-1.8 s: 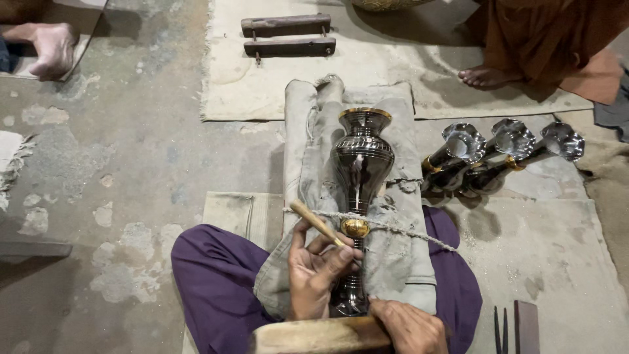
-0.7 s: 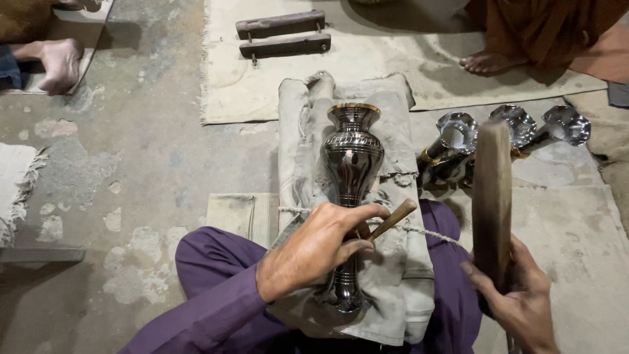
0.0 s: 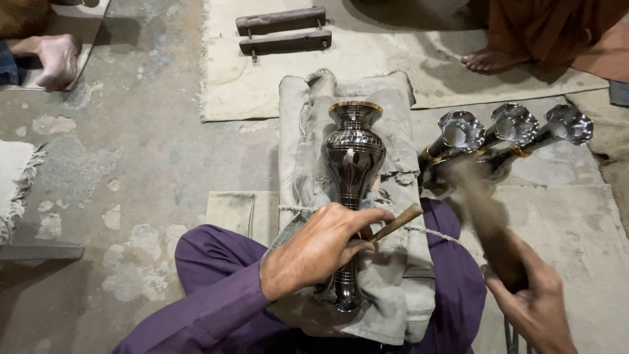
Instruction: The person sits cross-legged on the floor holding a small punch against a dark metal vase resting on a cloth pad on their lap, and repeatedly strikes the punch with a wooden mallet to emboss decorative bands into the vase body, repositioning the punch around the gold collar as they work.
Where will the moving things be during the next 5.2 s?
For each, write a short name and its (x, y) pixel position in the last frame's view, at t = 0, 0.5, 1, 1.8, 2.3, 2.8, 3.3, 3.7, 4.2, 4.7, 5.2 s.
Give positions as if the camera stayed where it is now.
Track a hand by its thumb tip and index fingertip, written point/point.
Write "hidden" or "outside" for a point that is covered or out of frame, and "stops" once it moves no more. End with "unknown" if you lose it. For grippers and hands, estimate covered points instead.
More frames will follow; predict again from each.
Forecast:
small metal punch: (396, 224) (402, 232) (414, 251) (412, 257) (408, 285) (405, 254) (392, 235) (377, 223) (371, 221) (361, 219) (351, 220)
flat wooden mallet: (489, 226) (521, 239) (535, 277) (561, 301) (571, 337) (499, 275) (593, 194) (491, 206) (483, 148) (443, 177) (438, 136)
left hand: (372, 250)/(392, 214) (377, 254)/(398, 222) (373, 258)/(411, 237) (376, 266)/(411, 240) (351, 263)/(405, 265) (364, 259)/(401, 237) (372, 258)/(391, 224) (366, 251)/(376, 215) (364, 251)/(369, 214) (368, 249)/(361, 212) (363, 249)/(351, 212)
right hand: (487, 280)/(497, 233) (498, 282)/(516, 249) (499, 296)/(518, 265) (510, 299)/(529, 292) (546, 276)/(520, 287) (524, 286)/(549, 257) (565, 261)/(585, 233) (554, 240)/(530, 178) (551, 211)/(520, 144) (514, 185)/(466, 142) (505, 173)/(452, 120)

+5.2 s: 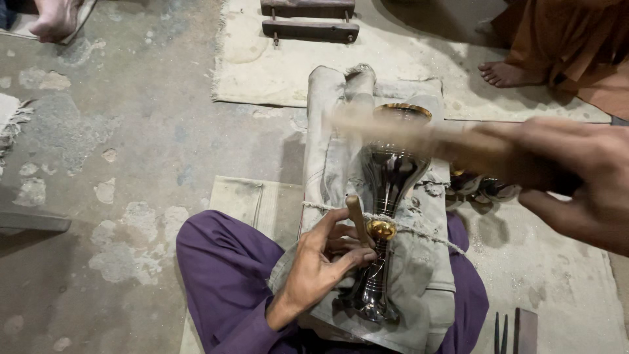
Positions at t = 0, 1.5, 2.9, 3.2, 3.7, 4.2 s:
small metal punch: (359, 221) (413, 246) (424, 255) (425, 272) (425, 281) (414, 292)
flat wooden mallet: (457, 149) (511, 245) (523, 269) (582, 286) (602, 336) (505, 325)
left hand: (369, 252)/(359, 213) (388, 269)/(413, 233) (386, 272)/(421, 242) (376, 272)/(423, 253) (378, 271)/(428, 258) (384, 276)/(423, 275)
right hand: (518, 194)/(474, 135) (512, 294)/(530, 246) (522, 306)/(535, 273) (527, 300)/(539, 271) (533, 305)/(523, 282) (531, 307)/(526, 289)

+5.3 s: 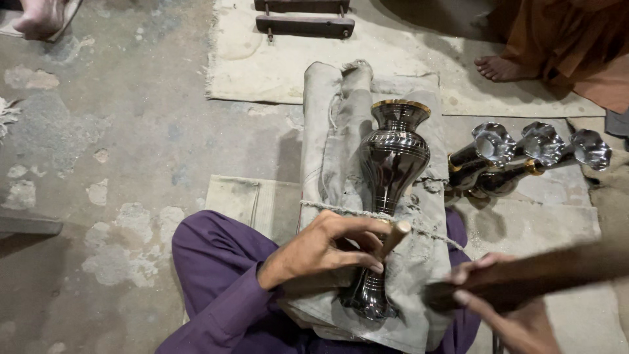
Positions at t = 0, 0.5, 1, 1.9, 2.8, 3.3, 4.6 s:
small metal punch: (393, 240) (395, 254) (396, 255) (365, 230) (334, 233) (388, 250) (300, 216)
flat wooden mallet: (536, 276) (591, 215) (512, 230) (454, 167) (409, 155) (435, 194) (366, 326)
dark metal vase with gold collar: (385, 201) (385, 201) (385, 201) (385, 201) (385, 201) (385, 201) (363, 196)
left hand: (375, 267)/(395, 234) (372, 271)/(393, 241) (374, 273)/(394, 242) (366, 260)/(368, 222) (358, 262)/(343, 222) (375, 276)/(389, 240) (329, 236)/(310, 208)
right hand: (462, 297)/(478, 261) (568, 289)/(556, 242) (550, 273)/(551, 221) (525, 211)/(486, 172) (464, 160)/(417, 135) (483, 221)/(464, 176) (352, 324)/(346, 309)

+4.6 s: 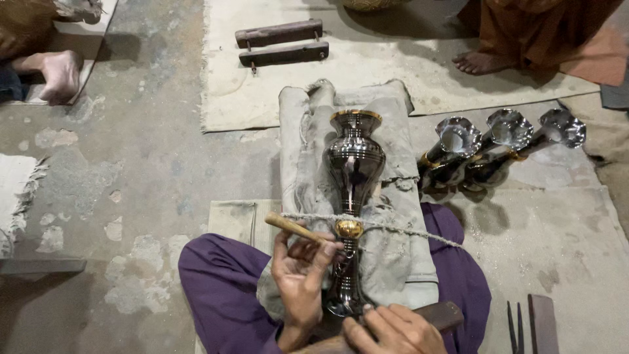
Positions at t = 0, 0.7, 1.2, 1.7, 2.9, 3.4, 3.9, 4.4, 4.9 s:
small metal punch: (299, 230) (323, 212) (356, 211) (360, 216) (344, 217) (344, 226) (342, 234) (346, 246) (350, 211)
flat wooden mallet: (378, 334) (516, 248) (450, 182) (448, 181) (419, 167) (398, 162) (392, 161) (417, 174) (426, 173)
left hand: (328, 246)/(308, 221) (338, 243)/(324, 204) (357, 244)/(355, 205) (356, 243)/(358, 206) (357, 245)/(340, 208) (346, 252)/(336, 217) (350, 259)/(337, 223) (355, 269)/(342, 233) (357, 238)/(349, 201)
right hand: (365, 333)/(356, 318) (406, 282)/(422, 264) (472, 229)/(472, 180) (509, 204)/(479, 155) (460, 186)/(427, 142) (451, 192)/(422, 153) (457, 196)/(426, 153) (478, 208)/(442, 163) (490, 201)/(471, 156)

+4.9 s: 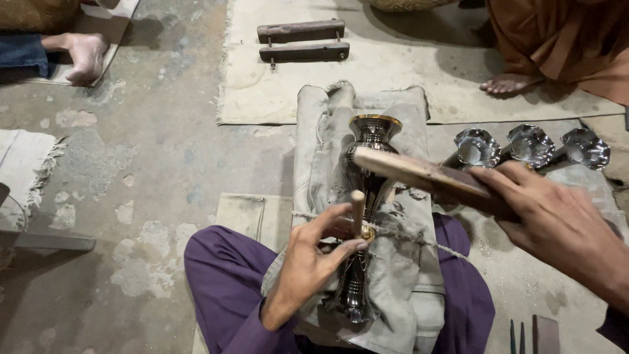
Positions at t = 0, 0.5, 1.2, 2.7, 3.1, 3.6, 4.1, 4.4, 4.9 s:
small metal punch: (358, 214) (362, 211) (355, 214) (405, 237) (417, 243) (421, 252) (371, 209) (372, 210) (365, 212)
flat wooden mallet: (437, 182) (444, 163) (414, 157) (460, 222) (488, 251) (484, 249) (455, 193) (462, 142) (423, 166)
left hand: (363, 242)/(357, 204) (363, 242)/(355, 204) (357, 239)/(351, 204) (383, 264)/(401, 224) (380, 266)/(414, 227) (382, 260)/(412, 236) (370, 240)/(367, 201) (373, 245)/(368, 205) (374, 245)/(360, 205)
right hand: (501, 216)/(484, 169) (488, 209)/(472, 152) (472, 197)/(449, 153) (495, 273)/(497, 224) (503, 288)/(508, 255) (505, 291)/(509, 255) (511, 231)/(484, 180) (519, 186)/(488, 135) (491, 171)/(458, 152)

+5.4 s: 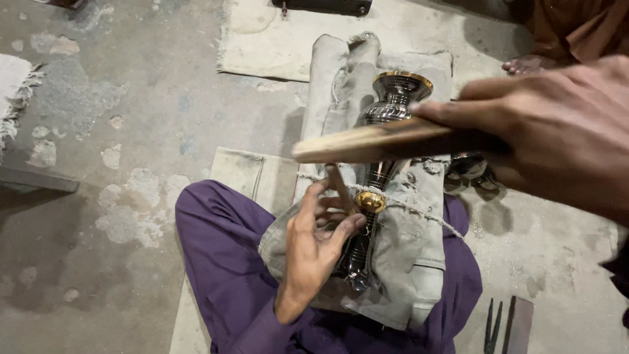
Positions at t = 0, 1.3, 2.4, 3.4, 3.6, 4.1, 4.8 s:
small metal punch: (341, 190) (341, 206) (400, 210) (403, 218) (348, 189) (348, 190) (339, 199)
flat wooden mallet: (408, 142) (374, 143) (459, 197) (496, 276) (491, 222) (465, 124) (409, 145)
left hand: (350, 212)/(336, 175) (355, 228)/(336, 192) (382, 235)/(400, 196) (363, 230)/(401, 209) (352, 220)/(346, 179) (354, 222)/(346, 181) (349, 223)/(338, 189)
right hand: (474, 154)/(434, 112) (458, 185)/(433, 131) (501, 244)/(503, 184) (483, 274)/(503, 255) (492, 259)/(512, 220) (510, 170)/(492, 117) (482, 151)/(436, 114)

